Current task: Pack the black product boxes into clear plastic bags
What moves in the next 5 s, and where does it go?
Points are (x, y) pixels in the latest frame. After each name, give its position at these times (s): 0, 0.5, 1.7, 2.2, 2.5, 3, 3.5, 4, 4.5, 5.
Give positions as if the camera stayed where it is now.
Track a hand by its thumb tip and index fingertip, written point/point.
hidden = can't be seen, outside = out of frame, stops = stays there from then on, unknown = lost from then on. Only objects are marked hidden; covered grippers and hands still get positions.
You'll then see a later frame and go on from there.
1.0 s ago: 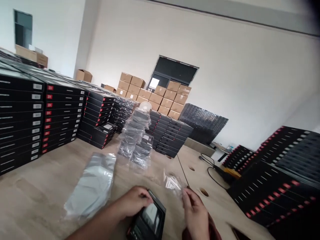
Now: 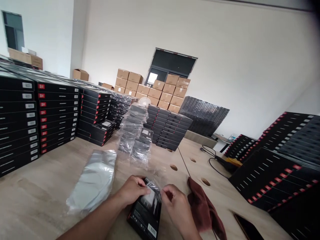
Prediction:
clear plastic bag: (155, 180) (155, 179) (158, 182) (159, 181) (157, 181) (158, 181) (157, 178) (158, 180) (161, 179) (163, 183)
left hand: (150, 191)/(148, 192) (150, 188)/(148, 190) (147, 200)/(150, 181) (147, 200)/(150, 182) (147, 201)/(149, 185) (148, 201)/(150, 187) (147, 199)/(152, 186) (146, 196)/(150, 187) (146, 196)/(150, 181) (145, 204)/(150, 188)
right hand: (160, 190)/(161, 197) (164, 189)/(161, 187) (163, 184)/(163, 183) (166, 185)/(165, 183) (159, 189)/(160, 182) (164, 185)/(163, 180) (164, 187)/(162, 190) (167, 191)/(165, 188) (165, 185)/(164, 192) (173, 183)/(174, 188)

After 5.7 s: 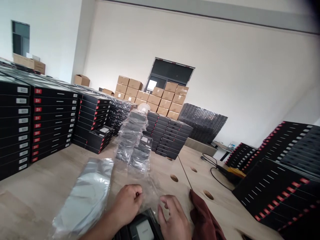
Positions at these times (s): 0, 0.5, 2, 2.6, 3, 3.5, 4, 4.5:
black product box: (140, 231) (146, 237) (139, 227) (136, 232) (135, 232) (137, 234) (138, 221) (143, 217)
clear plastic bag: (149, 189) (155, 190) (156, 189) (156, 193) (155, 193) (156, 193) (155, 190) (152, 186)
left hand: (144, 194)/(139, 203) outside/(148, 213) (143, 207)/(145, 194) (142, 214)/(146, 200) (141, 213)/(146, 200) (142, 215)/(147, 203) (140, 198)/(142, 185) (143, 193)/(147, 185)
right hand: (161, 205)/(158, 203) (162, 205)/(160, 202) (166, 205)/(164, 204) (161, 218)/(159, 208) (164, 206)/(162, 209) (169, 208)/(166, 211) (164, 213)/(161, 215) (165, 202)/(164, 203)

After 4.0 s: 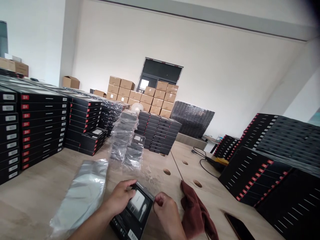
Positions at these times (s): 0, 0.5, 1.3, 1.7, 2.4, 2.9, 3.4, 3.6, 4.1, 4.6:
black product box: (134, 212) (137, 207) (142, 199) (143, 200) (143, 202) (159, 203) (162, 197) (160, 196) (164, 193) (152, 199)
clear plastic bag: (149, 183) (145, 179) (147, 184) (148, 186) (145, 197) (159, 199) (161, 195) (160, 195) (162, 195) (151, 203)
left hand: (134, 191)/(136, 180) (137, 186)/(140, 179) (130, 207)/(131, 196) (136, 204)/(135, 195) (138, 207)/(142, 199) (138, 213)/(141, 197) (145, 200)/(145, 198) (145, 200)/(143, 200) (144, 205)/(144, 211) (151, 197)/(153, 198)
right hand: (157, 202)/(154, 204) (157, 191)/(156, 193) (149, 210)/(148, 196) (145, 225)/(142, 194) (152, 201)/(150, 190) (170, 185)/(165, 186) (166, 185)/(161, 185) (165, 185)/(160, 185) (169, 185)/(165, 184) (164, 184)/(159, 176)

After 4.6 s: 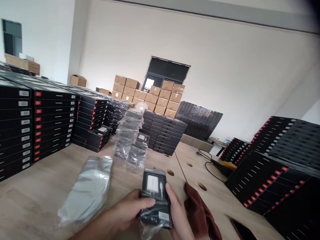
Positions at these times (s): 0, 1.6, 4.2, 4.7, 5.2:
black product box: (155, 199) (159, 197) (144, 138) stops
clear plastic bag: (154, 203) (157, 201) (143, 141) stops
black product box: (101, 131) (101, 131) hidden hidden (142, 209)
clear plastic bag: hidden hidden (86, 185) (123, 163) (161, 183)
left hand: (154, 196)/(156, 197) (154, 224)/(155, 204) unknown
right hand: (168, 184)/(163, 177) (167, 187)/(165, 183) (96, 185)/(95, 185) (131, 162)/(132, 167) (167, 186)/(166, 184)

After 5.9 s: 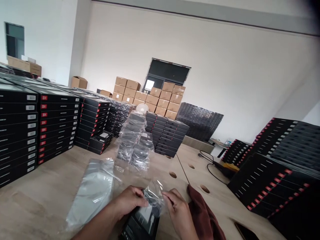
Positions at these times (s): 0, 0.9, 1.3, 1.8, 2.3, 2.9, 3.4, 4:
black product box: (142, 221) (142, 217) (139, 215) (141, 220) (141, 218) (141, 215) (141, 212) (141, 212)
clear plastic bag: (154, 193) (155, 191) (158, 185) (155, 190) (154, 185) (154, 184) stops
left hand: (150, 205)/(146, 204) (147, 200)/(147, 200) (142, 198)/(144, 187) (146, 208)/(144, 193) (146, 202)/(146, 192) (144, 197)/(143, 188) (143, 190)/(144, 183) (143, 190)/(144, 184)
right hand: (165, 195)/(160, 194) (170, 197)/(166, 194) (168, 194)/(166, 193) (159, 195)/(157, 196) (157, 195)/(155, 196) (164, 199)/(161, 196) (163, 200)/(161, 204) (163, 203)/(161, 205)

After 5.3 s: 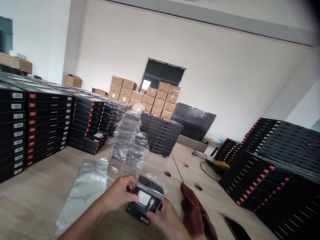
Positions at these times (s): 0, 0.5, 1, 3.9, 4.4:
black product box: (145, 201) (151, 202) (157, 202) (134, 137) (134, 137)
clear plastic bag: (149, 189) (151, 199) (155, 207) (134, 140) (134, 140)
black product box: (96, 137) (96, 137) (96, 137) (146, 193) hidden
clear plastic bag: hidden hidden hidden (95, 177) (117, 171)
right hand: (148, 214)/(146, 192) (162, 191)/(160, 185) (169, 186)/(164, 184) (113, 179)/(113, 183) (122, 167)/(121, 170)

